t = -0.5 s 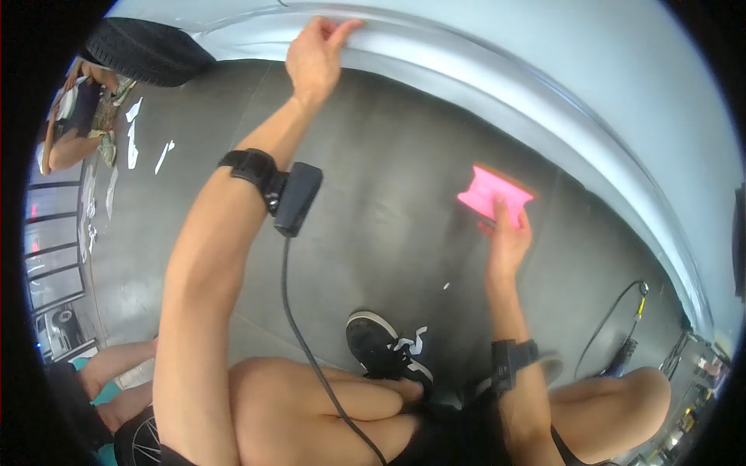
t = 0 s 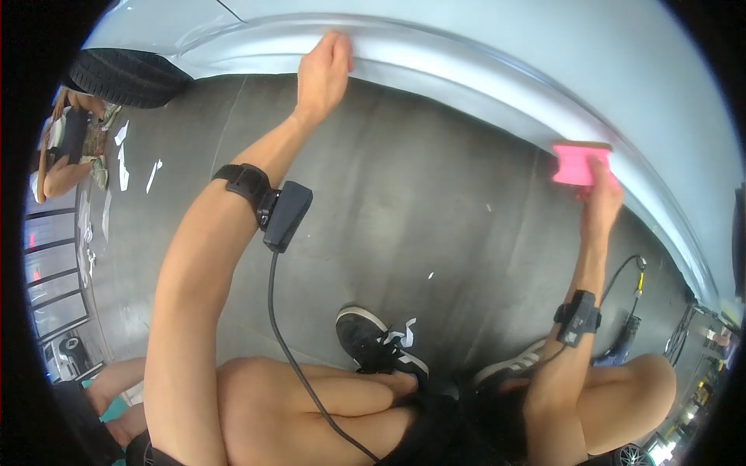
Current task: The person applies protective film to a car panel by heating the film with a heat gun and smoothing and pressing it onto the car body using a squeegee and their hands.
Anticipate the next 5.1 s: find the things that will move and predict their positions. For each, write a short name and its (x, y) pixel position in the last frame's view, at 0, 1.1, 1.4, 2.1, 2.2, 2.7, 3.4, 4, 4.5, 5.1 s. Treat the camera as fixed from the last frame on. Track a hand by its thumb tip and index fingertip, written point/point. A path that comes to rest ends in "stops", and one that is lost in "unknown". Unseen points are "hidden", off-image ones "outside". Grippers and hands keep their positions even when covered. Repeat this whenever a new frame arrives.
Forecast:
pink squeegee: (580, 163) (518, 114) (363, 74) (577, 181) (559, 165) (637, 213) (627, 206) (642, 253) (663, 267) (652, 261)
left hand: (345, 36)/(349, 49) (314, 55)/(311, 66) (312, 84)/(307, 93) (445, 182)/(438, 171) (483, 217)/(479, 205) (547, 243)/(540, 230) (507, 265)/(505, 255) (634, 210)/(619, 195) (638, 191)/(615, 188) (633, 180)/(612, 181)
right hand: (597, 157)/(587, 163) (534, 103)/(521, 124) (369, 57)/(374, 80) (592, 167)/(579, 173) (571, 150)/(562, 166) (649, 199)/(641, 210) (641, 183)/(628, 206) (660, 255)/(648, 247) (672, 278)/(668, 265) (659, 266)/(653, 257)

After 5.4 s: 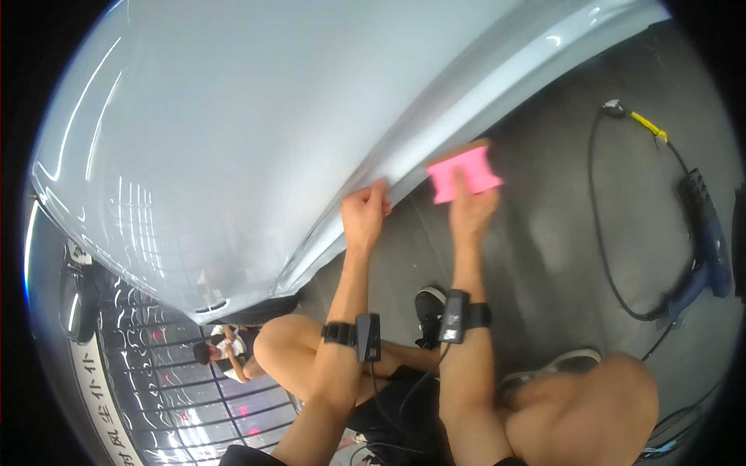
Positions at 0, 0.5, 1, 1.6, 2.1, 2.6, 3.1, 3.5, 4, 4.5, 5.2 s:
pink squeegee: (462, 172) (433, 173) (517, 164) (548, 163) (549, 163) (519, 112) (557, 90) (607, 92) hidden hidden hidden
pale blue protective film: (437, 128) (437, 128) (437, 128) (536, 88) (538, 81) (567, 62) (606, 40) (630, 10) hidden hidden hidden
left hand: (385, 179)/(388, 201) (436, 178)/(420, 136) (554, 96)/(548, 34) (590, 88)/(569, 30) (588, 77)/(562, 22) (552, 31)/(529, 25) (589, 42)/(579, 7) unknown
right hand: (456, 164)/(461, 161) (425, 169)/(428, 167) (480, 148)/(484, 141) (525, 135)/(523, 129) (535, 137)/(528, 133) (509, 102)/(512, 102) (554, 75)/(551, 78) (605, 77)/(605, 82) unknown

